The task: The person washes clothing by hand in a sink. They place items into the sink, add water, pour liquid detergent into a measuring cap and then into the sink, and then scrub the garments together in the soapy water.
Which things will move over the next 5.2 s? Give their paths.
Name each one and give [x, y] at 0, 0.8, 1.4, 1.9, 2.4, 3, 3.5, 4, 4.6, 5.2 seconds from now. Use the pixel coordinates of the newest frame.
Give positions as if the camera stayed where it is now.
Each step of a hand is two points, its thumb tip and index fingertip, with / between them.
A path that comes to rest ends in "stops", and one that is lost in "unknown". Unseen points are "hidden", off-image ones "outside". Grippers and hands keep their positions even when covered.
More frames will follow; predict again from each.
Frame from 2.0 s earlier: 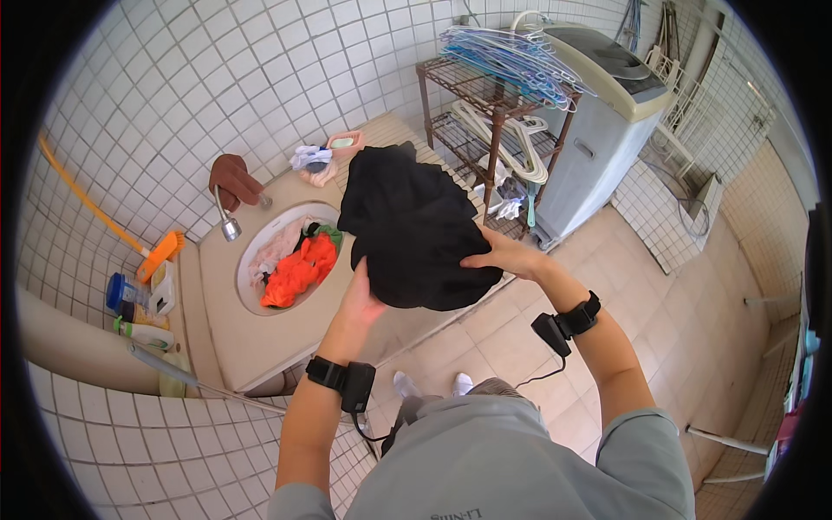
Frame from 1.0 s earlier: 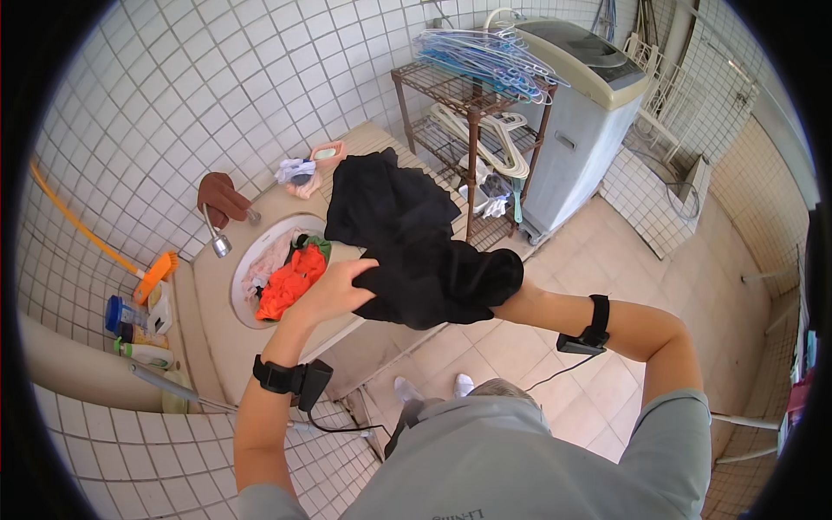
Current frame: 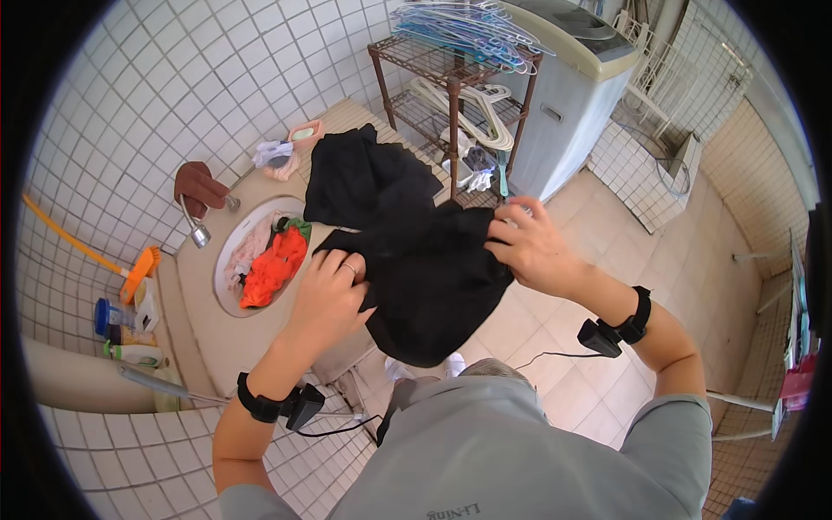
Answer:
black garment: [429, 283] [406, 308] [405, 301] [532, 233] [578, 207] [563, 260] [513, 235] [443, 263] [420, 255] [424, 235]
left hand: [372, 299]/[359, 287] [423, 251]/[432, 249] [368, 314]/[378, 270] [367, 319]/[366, 309] [452, 283]/[456, 245] [420, 282]/[416, 269] [440, 236]/[431, 231] [450, 229]/[431, 172] [403, 238]/[391, 196] [316, 237]/[319, 225]
right hand: [510, 247]/[498, 245] [453, 259]/[446, 263] [463, 233]/[423, 255] [570, 140]/[587, 128] [639, 107]/[637, 86] [718, 170]/[711, 163] [680, 162]/[675, 158] [474, 272]/[478, 275] [417, 272]/[419, 275] [526, 148]/[515, 148]

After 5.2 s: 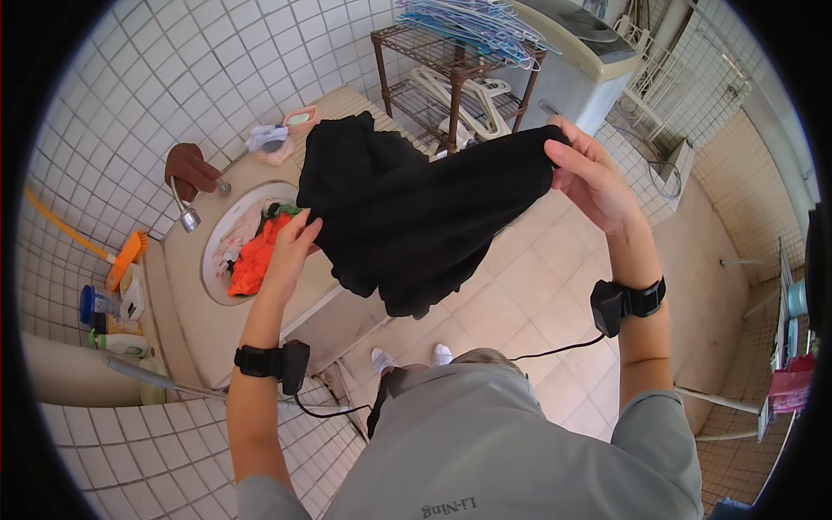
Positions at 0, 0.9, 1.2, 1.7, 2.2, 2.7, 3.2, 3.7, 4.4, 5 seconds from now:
black garment: [435, 221] [467, 219] [489, 255] [524, 137] [245, 144] [239, 209] [274, 244] [287, 259] [268, 256] [272, 253]
left hand: [318, 219]/[322, 206] [365, 188]/[386, 183] [358, 252]/[359, 242] [419, 298]/[413, 252] [310, 215]/[303, 200] [241, 259]/[223, 243] [275, 287]/[261, 248] [281, 290]/[271, 259] [279, 265]/[265, 258] [276, 274]/[265, 265]
right hand: [550, 139]/[538, 139] [547, 173]/[536, 163] [570, 188]/[557, 169] [564, 71]/[532, 45] unknown

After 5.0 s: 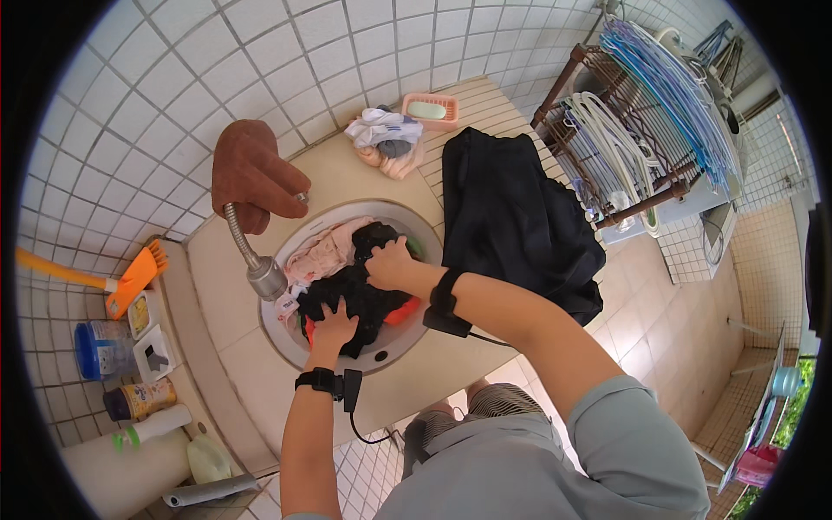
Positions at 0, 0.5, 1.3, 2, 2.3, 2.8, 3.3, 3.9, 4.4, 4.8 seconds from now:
black garment: [358, 289] [381, 273] hidden hidden hidden hidden hidden hidden hidden hidden
black garment: [510, 214] [514, 235] [381, 253] [367, 281] [367, 282] [372, 275] [381, 274] [344, 342] stops
black garment with white logo: hidden hidden [535, 244] [535, 244] [535, 244] [535, 244] [537, 253] [489, 296] [387, 340] [385, 357]
left hand: [360, 314]/[339, 295] [394, 295]/[382, 281] [347, 296]/[320, 268] [367, 344]/[336, 294] [367, 338]/[338, 293] [361, 331]/[334, 292] [362, 303]/[349, 292] [417, 244]/[447, 244] [347, 354]/[370, 308] [299, 327]/[330, 304]
right hand: [380, 277]/[372, 256] [496, 192]/[488, 186] [433, 121]/[460, 99] [403, 308]/[366, 278] [394, 297]/[366, 279] [385, 290]/[365, 274] [517, 217]/[515, 197] [465, 372]/[441, 361] [436, 257]/[386, 275] [425, 321]/[372, 335]

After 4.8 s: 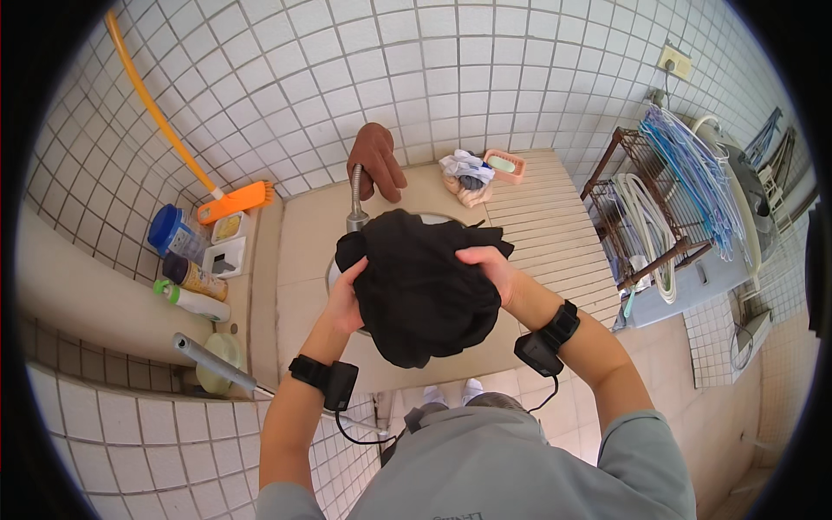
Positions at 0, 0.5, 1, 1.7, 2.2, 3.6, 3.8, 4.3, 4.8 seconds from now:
black garment with white logo: [422, 286] [433, 288] [406, 260] [398, 285] [369, 241] [411, 285] [413, 289] [412, 287] [412, 295]
pale pink patterned garment: [377, 237] [377, 237] [377, 237] [377, 237] [377, 237] [377, 237] [377, 237] [377, 237] [346, 248]
left hand: [370, 256]/[395, 254] [370, 322]/[376, 309] [337, 326]/[315, 288] [295, 291]/[273, 280] [297, 204]/[295, 189] [402, 330]/[391, 286] [405, 329]/[391, 289] [401, 327]/[390, 288] [378, 287]/[365, 262]
right hand: [458, 250]/[422, 256] [498, 312]/[498, 290] [509, 237]/[502, 224] [493, 194]/[493, 177] [404, 194]/[373, 108] [443, 316]/[417, 279] [439, 317]/[416, 282] [426, 304]/[416, 280] [409, 264]/[405, 242]

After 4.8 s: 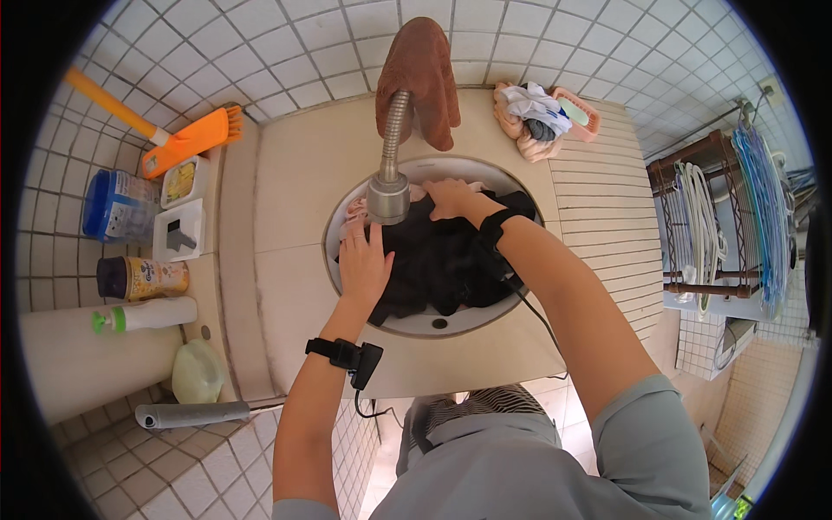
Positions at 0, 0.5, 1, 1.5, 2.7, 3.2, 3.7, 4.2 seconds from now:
black garment with white logo: [435, 263] [424, 308] [511, 239] [509, 232] hidden hidden hidden hidden
pale pink patterned garment: [356, 213] [435, 250] [431, 229] [436, 218] [420, 259] [426, 261] stops
left hand: [393, 253]/[378, 220] [400, 286]/[403, 251] [420, 276]/[421, 271] [420, 269]/[420, 250] [400, 281]/[410, 251] [410, 277]/[408, 238] [418, 275]/[407, 216] [432, 275]/[417, 211]
right hand: [433, 217]/[428, 185] [463, 303]/[443, 280] [457, 277]/[450, 270] [445, 259]/[442, 246] [459, 287]/[452, 257] [447, 265]/[442, 242] [447, 259]/[450, 216] [441, 260]/[447, 213]

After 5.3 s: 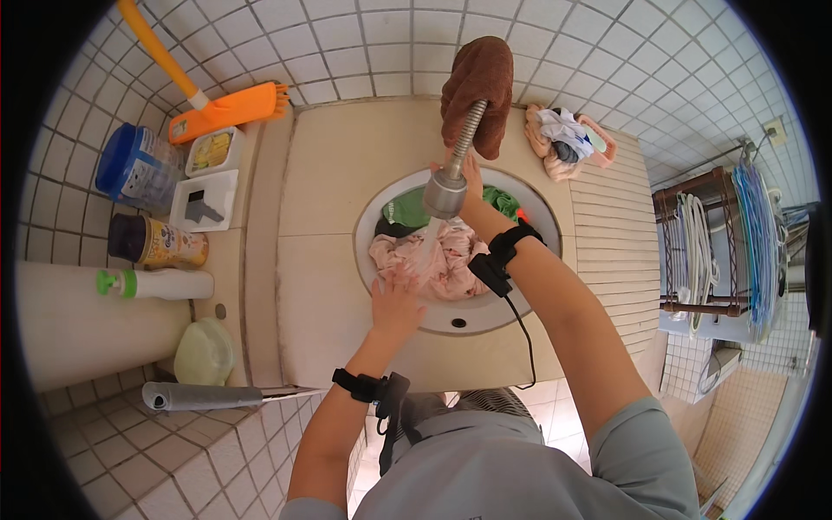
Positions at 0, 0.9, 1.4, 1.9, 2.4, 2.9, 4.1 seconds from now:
left hand: [418, 305]/[413, 274] [395, 285]/[397, 268] [394, 298]/[395, 278] [391, 282]/[393, 262] [386, 275]/[394, 260] [377, 288]/[392, 272] [419, 315]/[425, 299]
right hand: [435, 168]/[449, 133] [450, 278]/[442, 242] [467, 280]/[457, 244] [474, 282]/[464, 260] [450, 293]/[428, 281] [445, 281]/[425, 268] [474, 276]/[474, 268]

